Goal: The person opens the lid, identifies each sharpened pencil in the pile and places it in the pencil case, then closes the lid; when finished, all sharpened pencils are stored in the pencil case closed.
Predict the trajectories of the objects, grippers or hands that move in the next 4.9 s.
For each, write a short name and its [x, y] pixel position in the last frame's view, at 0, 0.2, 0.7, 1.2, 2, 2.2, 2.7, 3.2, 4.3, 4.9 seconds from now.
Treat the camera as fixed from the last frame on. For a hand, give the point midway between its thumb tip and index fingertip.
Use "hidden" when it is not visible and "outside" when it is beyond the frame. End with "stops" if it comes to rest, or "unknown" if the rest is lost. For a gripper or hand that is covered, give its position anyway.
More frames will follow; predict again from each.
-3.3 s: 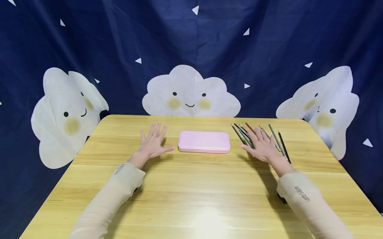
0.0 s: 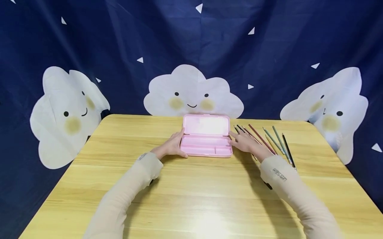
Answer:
dark sharpened pencil: [242, 140] [242, 140] [242, 140] [244, 142] [228, 134] [217, 140] [207, 146] hidden hidden hidden
gray-green sharpened pencil: [249, 141] [249, 141] [249, 141] [249, 141] [249, 141] [249, 141] [249, 141] [249, 141] [231, 133] [207, 142]
right hand: [228, 136] [228, 146] [228, 149] [245, 146] [232, 137] [223, 141] [213, 145] [243, 143] [235, 136] [209, 144]

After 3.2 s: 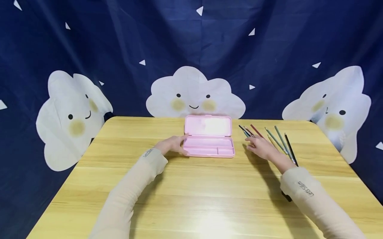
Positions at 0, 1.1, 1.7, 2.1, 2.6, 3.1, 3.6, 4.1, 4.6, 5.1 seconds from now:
gray-green sharpened pencil: [249, 138] [233, 133] [209, 143] [208, 145] stops
yellow sharpened pencil: [263, 146] [263, 146] [263, 146] [263, 146] [263, 146] [263, 146] [263, 146] [262, 145] [257, 139] [233, 141]
right hand: [245, 144] [237, 137] [211, 144] [212, 145] [230, 139] [257, 141] [268, 152] [270, 153] [265, 146] [239, 143]

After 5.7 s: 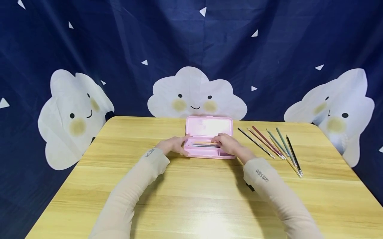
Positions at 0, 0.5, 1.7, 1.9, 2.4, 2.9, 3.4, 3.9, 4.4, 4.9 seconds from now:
pink sharpened pencil: [263, 143] [263, 143] [261, 142] [261, 141] [260, 137] [237, 131] [215, 139] [209, 142] stops
right hand: [214, 144] [210, 145] [266, 144] [265, 145] [264, 141] [244, 135] [219, 141] [212, 144] [217, 141] [244, 136]

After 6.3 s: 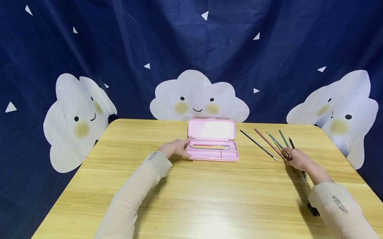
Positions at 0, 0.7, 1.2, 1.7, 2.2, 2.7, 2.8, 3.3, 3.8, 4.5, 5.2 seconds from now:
yellow sharpened pencil: [285, 156] [282, 152] [266, 143] [232, 142] [214, 142] [209, 143] stops
right hand: [285, 158] [284, 151] [265, 145] [236, 143] [219, 143] [210, 143] [211, 144] [218, 143] [244, 142] [274, 142] unknown

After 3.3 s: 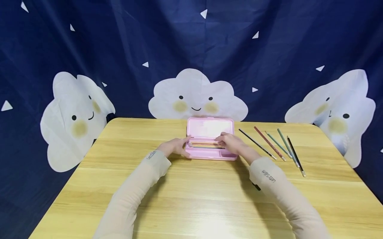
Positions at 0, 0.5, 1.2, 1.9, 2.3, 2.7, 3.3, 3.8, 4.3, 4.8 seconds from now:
teal sharpened pencil: [278, 145] [278, 145] [275, 142] [274, 143] [274, 144] [264, 139] [242, 138] [217, 140] [209, 140] [208, 141]
right hand: [217, 142] [243, 141] [272, 141] unknown

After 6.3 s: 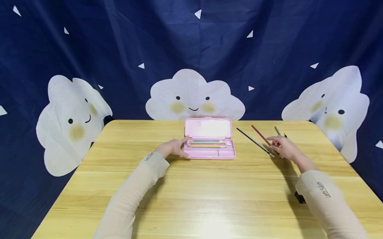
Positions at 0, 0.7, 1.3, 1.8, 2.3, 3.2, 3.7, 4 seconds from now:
black sharpened pencil: [286, 137] [292, 154] [293, 152] [281, 141] [245, 135] [207, 139] [205, 139] [204, 142]
right hand: [269, 143] [291, 148] [294, 151] [286, 144] [252, 139] [213, 141] [208, 141] [212, 142]

